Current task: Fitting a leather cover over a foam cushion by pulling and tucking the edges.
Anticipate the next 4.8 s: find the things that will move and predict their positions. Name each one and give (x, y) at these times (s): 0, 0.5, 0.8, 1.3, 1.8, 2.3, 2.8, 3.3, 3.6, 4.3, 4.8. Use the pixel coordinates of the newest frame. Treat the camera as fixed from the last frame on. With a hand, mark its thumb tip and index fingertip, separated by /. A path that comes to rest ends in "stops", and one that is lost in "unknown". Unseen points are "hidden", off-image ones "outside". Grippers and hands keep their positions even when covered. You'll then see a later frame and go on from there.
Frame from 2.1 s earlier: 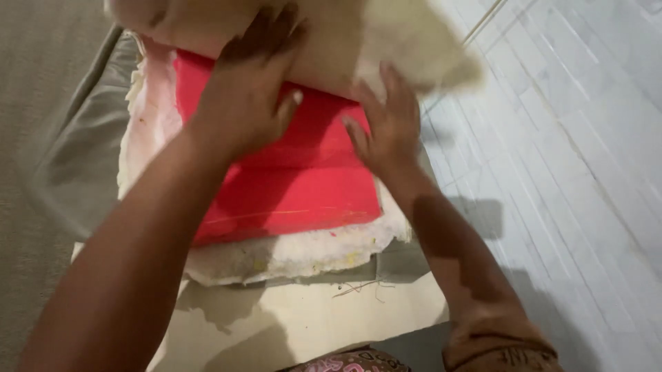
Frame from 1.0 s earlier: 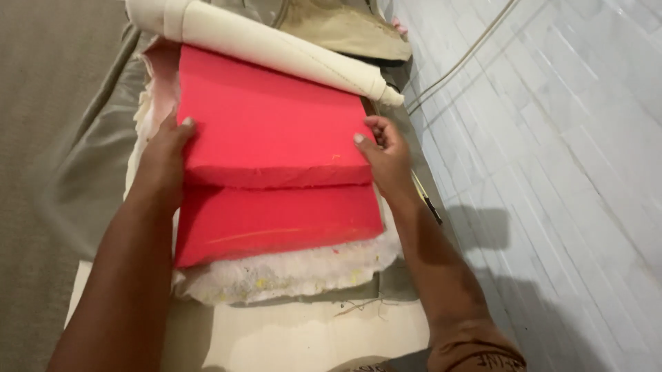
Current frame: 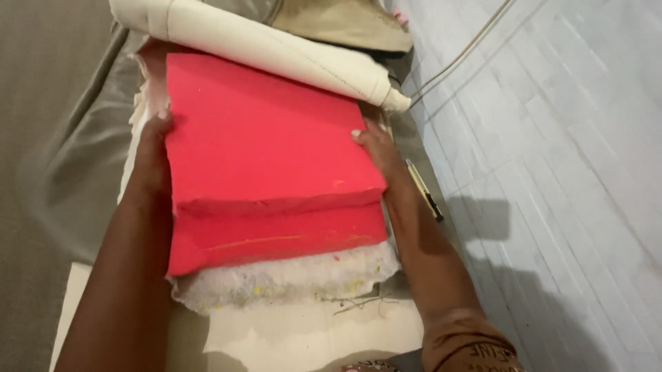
tan leather cushion cover with cream lining: (259, 49) (259, 49) (259, 49) (259, 49) (259, 49) (259, 49) (262, 54) (278, 64) (310, 73) (273, 221) (282, 174)
red foam slab: (269, 139) (274, 150) (275, 154) (272, 152) (271, 147) (281, 146) (274, 138) stops
left hand: (187, 114)/(186, 104) (204, 107)/(192, 100) (191, 100)/(194, 100) (161, 129)/(168, 110) (173, 109)/(179, 100) (276, 164)/(245, 110) (315, 207)/(306, 166) (313, 207)/(303, 165) (315, 204)/(303, 162) (316, 225)/(301, 196) (327, 254)/(324, 224)
right hand: (352, 129)/(352, 121) (339, 136)/(339, 119) (346, 124)/(342, 113) (342, 169)/(347, 129) (344, 156)/(361, 116) (333, 166)/(334, 133) (377, 72)/(379, 70) (419, 78)/(388, 89) (405, 128)/(410, 94) (337, 247)/(341, 208) (331, 214)/(337, 215)

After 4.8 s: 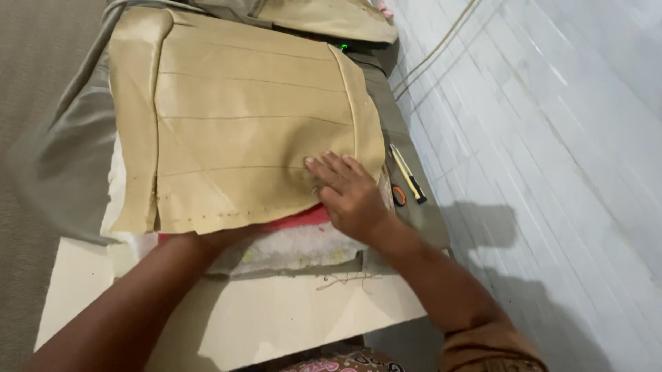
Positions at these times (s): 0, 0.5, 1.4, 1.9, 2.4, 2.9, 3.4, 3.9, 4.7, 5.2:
tan leather cushion cover with cream lining: (246, 124) (254, 112) (254, 111) (247, 117) (247, 113) (247, 114) (246, 114) (249, 111) (258, 114) (261, 113)
left hand: (306, 226)/(303, 198) (313, 269)/(316, 240) (310, 234)/(308, 205) (271, 214)/(272, 214) (291, 209)/(290, 196) (279, 201)/(269, 208) (280, 186)/(281, 185) (293, 205)/(290, 195) (304, 217)/(297, 201) (312, 200)/(301, 206)
right hand: (313, 191)/(319, 193) (316, 217)/(330, 208) (318, 208)/(330, 200) (315, 221)/(327, 203) (312, 228)/(317, 226) (312, 195)/(322, 187) (315, 185)/(315, 186) (306, 202)/(312, 198) (308, 206)/(313, 203) (328, 210)/(333, 196)

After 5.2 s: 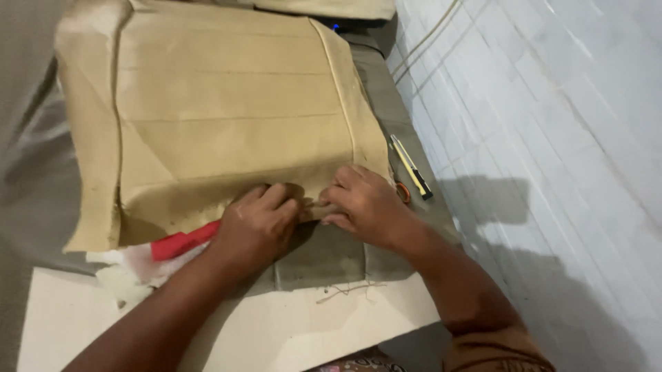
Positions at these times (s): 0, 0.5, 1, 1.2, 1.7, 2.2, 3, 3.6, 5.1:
left hand: (302, 207)/(291, 215) (306, 211)/(308, 205) (307, 208)/(294, 213) (306, 207)/(292, 213) (308, 207)/(291, 212) (304, 206)/(287, 214) (300, 205)/(292, 205) (266, 234)/(256, 232) (211, 250)/(182, 234)
right hand: (323, 214)/(328, 199) (324, 212)/(329, 205) (324, 218)/(325, 201) (349, 214)/(350, 197) (350, 197)/(360, 199) (378, 201)/(375, 189) (311, 214)/(319, 198) (302, 213)/(304, 203) (227, 219)/(239, 217)

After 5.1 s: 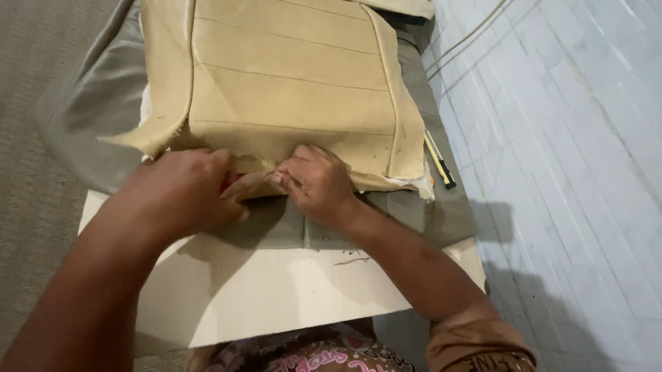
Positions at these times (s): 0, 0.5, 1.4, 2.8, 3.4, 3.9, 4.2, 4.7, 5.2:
left hand: (252, 201)/(227, 183) (223, 183)/(230, 176) (265, 176)/(252, 176) (294, 169)/(292, 143) (291, 151)/(293, 138) (307, 154)/(310, 139) (353, 167)/(342, 151) (344, 150)/(338, 151) (345, 149)/(339, 150)
right hand: (271, 174)/(280, 175) (277, 175)/(273, 172) (300, 168)/(309, 160) (318, 157)/(323, 126) (337, 136)/(325, 127) (361, 143)/(348, 144) (352, 164)/(349, 143) (380, 173)/(382, 143) (398, 135)/(393, 135)

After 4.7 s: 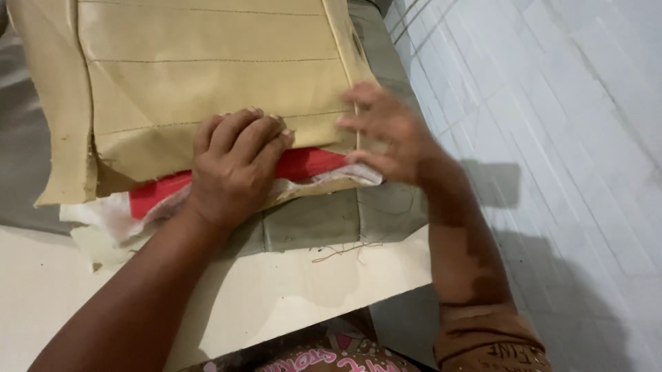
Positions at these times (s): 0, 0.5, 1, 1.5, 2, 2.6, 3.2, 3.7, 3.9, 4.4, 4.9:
tan leather cushion cover with cream lining: (207, 74) (207, 70) (213, 78) (209, 81) (205, 76) (206, 77) (212, 83) (214, 84) (218, 81) stops
left hand: (290, 139)/(285, 140) (290, 137)/(285, 139) (288, 132)/(286, 134) (292, 172)/(275, 135) (228, 152)/(220, 141) (190, 159)/(188, 133) (149, 171)/(152, 140) (201, 209)/(200, 208) (212, 246)/(196, 229) (186, 235)/(189, 232) (184, 217)/(185, 210)
right hand: (339, 158)/(338, 123) (357, 111)/(352, 112) (366, 136)/(359, 100) (319, 128)/(311, 137) (276, 165)/(281, 142) (245, 137)/(242, 139) (223, 135)/(212, 144) (226, 191)/(241, 204) (237, 227)/(239, 223) (245, 210)/(242, 200) (252, 211)/(253, 208)

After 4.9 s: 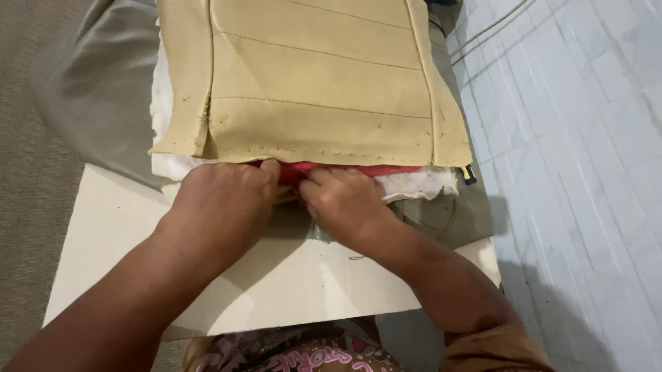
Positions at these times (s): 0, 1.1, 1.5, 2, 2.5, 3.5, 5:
tan leather cushion cover with cream lining: (312, 77) (306, 74) (306, 70) (310, 71) (304, 72) (295, 73) (296, 78)
left hand: (255, 190)/(257, 185) (341, 210)/(329, 208) (348, 195)/(345, 193) (323, 201)/(332, 194) (315, 205)/(320, 203) (338, 217)/(330, 204) (354, 222)/(346, 224)
right hand: (308, 198)/(309, 196) (346, 207)/(356, 194) (361, 189)/(351, 180) (365, 179)/(362, 186) (361, 185)/(355, 182) (388, 216)/(386, 197) (375, 228)/(370, 228)

